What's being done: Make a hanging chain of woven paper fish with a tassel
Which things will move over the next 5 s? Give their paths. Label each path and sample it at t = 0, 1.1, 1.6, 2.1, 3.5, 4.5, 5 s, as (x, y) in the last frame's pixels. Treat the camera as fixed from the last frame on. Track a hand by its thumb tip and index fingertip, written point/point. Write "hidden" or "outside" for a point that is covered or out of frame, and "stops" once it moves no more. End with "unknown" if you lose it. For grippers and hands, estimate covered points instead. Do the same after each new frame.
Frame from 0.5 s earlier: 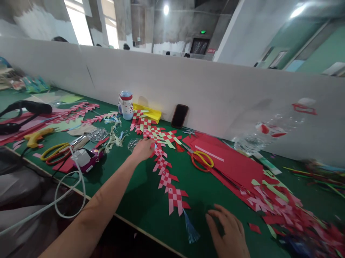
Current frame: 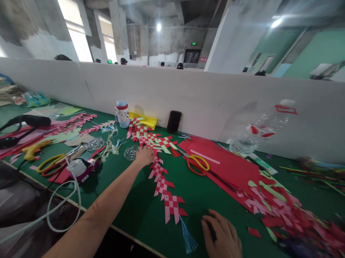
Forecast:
red and pink woven paper fish chain with blue tassel: (163, 186) (174, 151) (161, 184) (164, 181) (164, 161) (158, 164) (157, 161)
left hand: (154, 155)/(152, 150) (172, 114)/(174, 106) (160, 146)/(159, 143) (168, 147)/(168, 142) (161, 168)/(166, 164) (161, 159)/(161, 162) (137, 147)/(135, 140)
right hand: (204, 221)/(202, 220) (182, 180)/(185, 166) (185, 201)/(184, 190) (171, 165)/(173, 160) (168, 141)/(171, 141) (159, 145)/(162, 145) unknown

